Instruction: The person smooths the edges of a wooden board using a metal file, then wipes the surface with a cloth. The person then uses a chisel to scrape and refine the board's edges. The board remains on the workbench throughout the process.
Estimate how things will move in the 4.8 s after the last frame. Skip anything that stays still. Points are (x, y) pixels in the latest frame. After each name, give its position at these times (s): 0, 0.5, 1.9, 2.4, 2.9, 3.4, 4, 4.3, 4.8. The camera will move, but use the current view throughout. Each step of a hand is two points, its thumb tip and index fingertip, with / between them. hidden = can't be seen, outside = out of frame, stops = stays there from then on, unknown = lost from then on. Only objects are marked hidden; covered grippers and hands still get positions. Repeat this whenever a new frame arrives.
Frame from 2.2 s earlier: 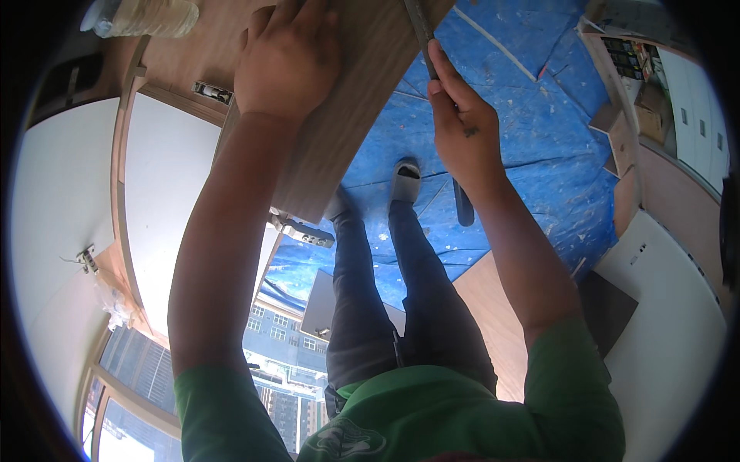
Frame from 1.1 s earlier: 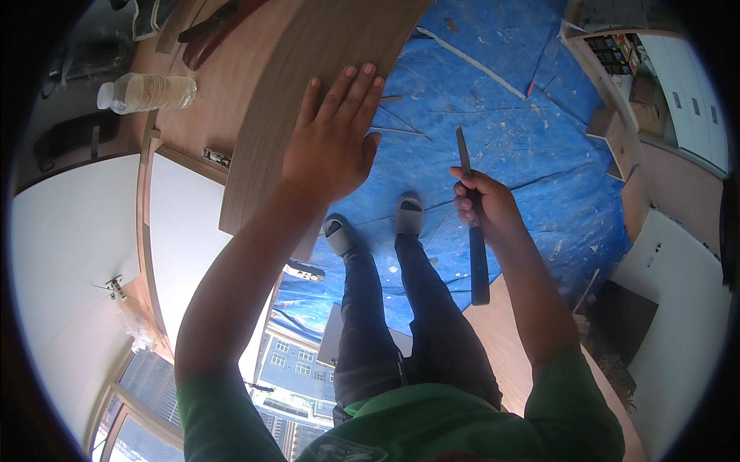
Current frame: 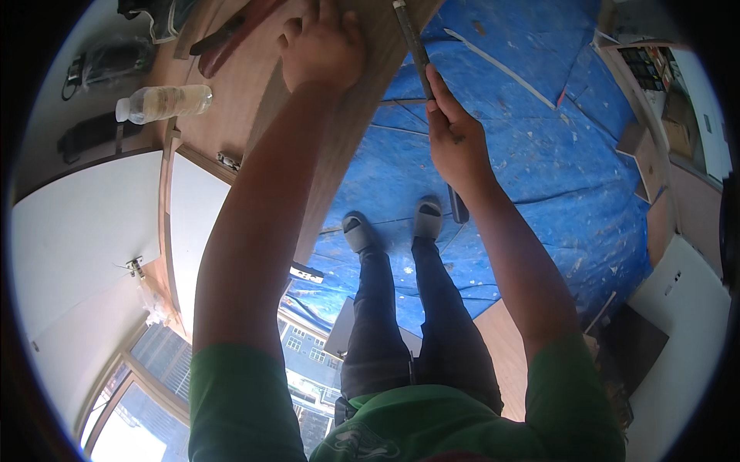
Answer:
metal file with black handle: (435, 106) (413, 141) (477, 93) (479, 112) (417, 94) (416, 68) (421, 48) (419, 39) (409, 83)
left hand: (351, 17)/outside (338, 23)/outside (406, 61)/(381, 6) (370, 40)/(357, 8) (341, 23)/(323, 3) (350, 25)/(330, 7) unknown
right hand: (425, 129)/(429, 82) (410, 168)/(411, 119) (470, 75)/(460, 79) (475, 134)/(462, 158) (425, 115)/(424, 143) (422, 91)/(424, 124) (422, 69)/(423, 102) (423, 69)/(427, 99) (416, 102)/(426, 136)

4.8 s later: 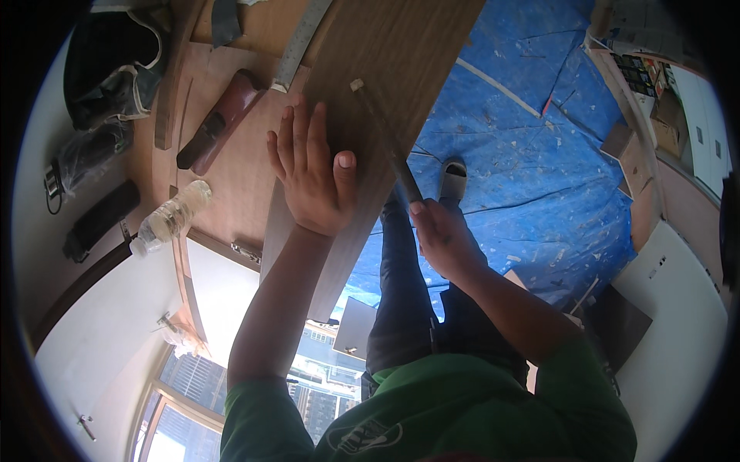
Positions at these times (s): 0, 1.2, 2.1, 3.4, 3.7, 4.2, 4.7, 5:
metal file with black handle: (404, 176) (430, 122) (461, 55) (444, 89) (521, 21) (521, 79) (476, 1) (474, 30)
left hand: (347, 151)/(318, 105) (377, 106)/(343, 65) (411, 116)/(355, 64) (397, 117)/(346, 68) (413, 132)/(388, 74) (406, 132)/(416, 87) (420, 49)/(380, 5) (420, 52)/(379, 9)
right hand: (410, 204)/(418, 226) (438, 143)/(441, 167) (465, 69)/(457, 104) (457, 113)/(461, 138) (519, 21)/(507, 52) (521, 124)/(537, 86) (489, 42)/(484, 4) (492, 76)/(490, 31)

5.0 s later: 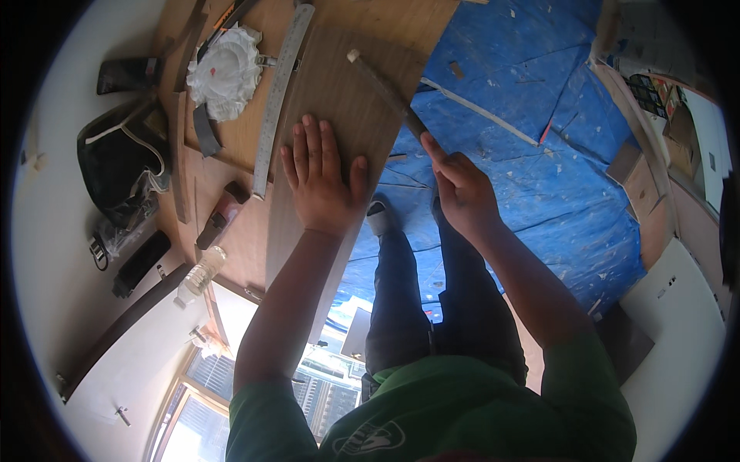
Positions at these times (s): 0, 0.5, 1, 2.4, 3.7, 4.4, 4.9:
metal file with black handle: (414, 124) (418, 54) (423, 100) (551, 291) (572, 293) hidden hidden
left hand: (360, 159)/(321, 121) (360, 160)/(321, 122) (359, 162)/(320, 124) (474, 242)/(523, 215) (369, 354)/(378, 317) (339, 287)/(348, 281) (490, 303)/(497, 299)
right hand: (436, 166)/(425, 128) (437, 108)/(426, 65) (447, 150)/(432, 115) (532, 313)/(535, 305) (572, 306)/(572, 300) (592, 49)/(604, 57) outside

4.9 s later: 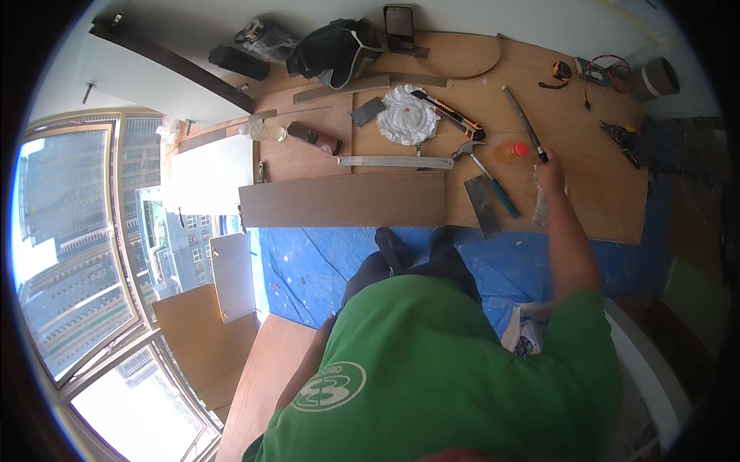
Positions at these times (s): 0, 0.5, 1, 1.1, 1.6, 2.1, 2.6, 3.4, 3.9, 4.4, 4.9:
beige wiping cloth: (540, 203) (540, 203) (554, 196) (543, 194) (549, 226) (416, 200) (424, 213) (414, 218) (410, 216) (418, 220) (407, 223)
left hand: (336, 314)/(339, 318) (349, 341)/(348, 344) (344, 304)/(345, 307) (336, 309)/(337, 310) (313, 264)/(310, 258) (325, 189)/(326, 165) stops
right hand: (538, 158)/(542, 152) (544, 145)/(552, 139) (555, 190)/(566, 186) (541, 189)/(553, 185) (569, 217)/(574, 210) (424, 206)/(431, 199) (446, 209)/(449, 213) (440, 226)/(444, 228) (438, 226)/(439, 231) (446, 226)/(446, 229) (434, 222)/(436, 224)

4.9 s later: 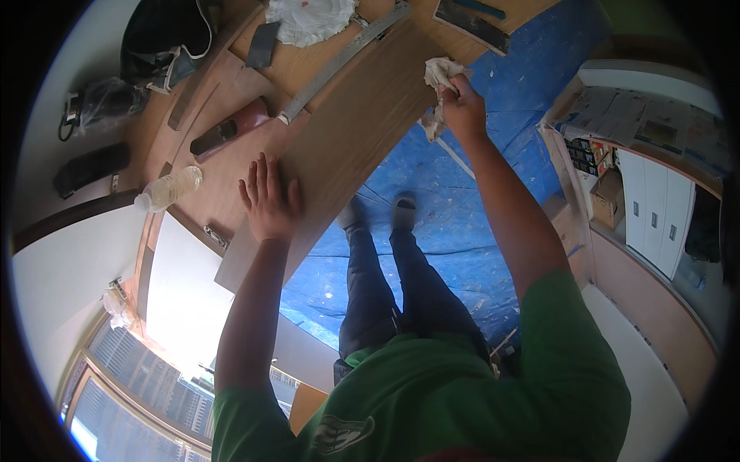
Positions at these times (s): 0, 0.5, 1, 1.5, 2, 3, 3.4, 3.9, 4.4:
beige wiping cloth: (441, 83) (415, 111) (312, 241) (285, 279) (300, 260) (323, 259) (285, 298) (321, 248) (416, 125)
left hand: (292, 181)/(270, 155) (286, 182)/(261, 159) (288, 177)/(267, 153) (296, 176)/(276, 148) (294, 174)/(273, 145) (290, 169)/(266, 140) (294, 170)/(271, 141) (290, 174)/(269, 148) (305, 179)/(279, 150)
right hand: (441, 85)/(444, 86) (411, 109)/(416, 112) (314, 244)/(320, 244) (286, 282)/(286, 273) (301, 252)/(305, 242) (316, 247)/(319, 240) (274, 295)/(279, 295) (307, 237)/(314, 233) (408, 112)/(417, 116)

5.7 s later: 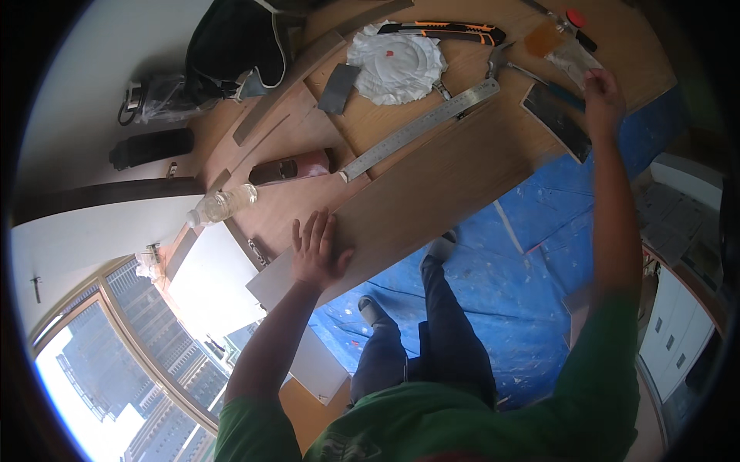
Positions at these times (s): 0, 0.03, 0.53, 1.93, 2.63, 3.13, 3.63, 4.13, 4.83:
flat steel chisel: (444, 92) (444, 92) (448, 81) (398, 242) (356, 240) (291, 313) (292, 312) (293, 311) (287, 301)
long brown wooden board: (393, 208) (393, 208) (382, 214) (339, 231) (318, 257) stops
left hand: (348, 252)/(330, 217) (349, 251)/(330, 216) (353, 243)/(333, 209) (336, 262)/(346, 237) (335, 260)/(343, 230) (335, 261)/(341, 229) (335, 259)/(342, 227) stops
right hand: (581, 66)/(587, 60) (578, 70)/(583, 68) (417, 124)/(408, 112) (377, 272)/(376, 265) (359, 277)/(359, 276) (300, 315)/(302, 310) (381, 263)/(383, 258) (301, 315)/(303, 313) (290, 310)/(292, 310)

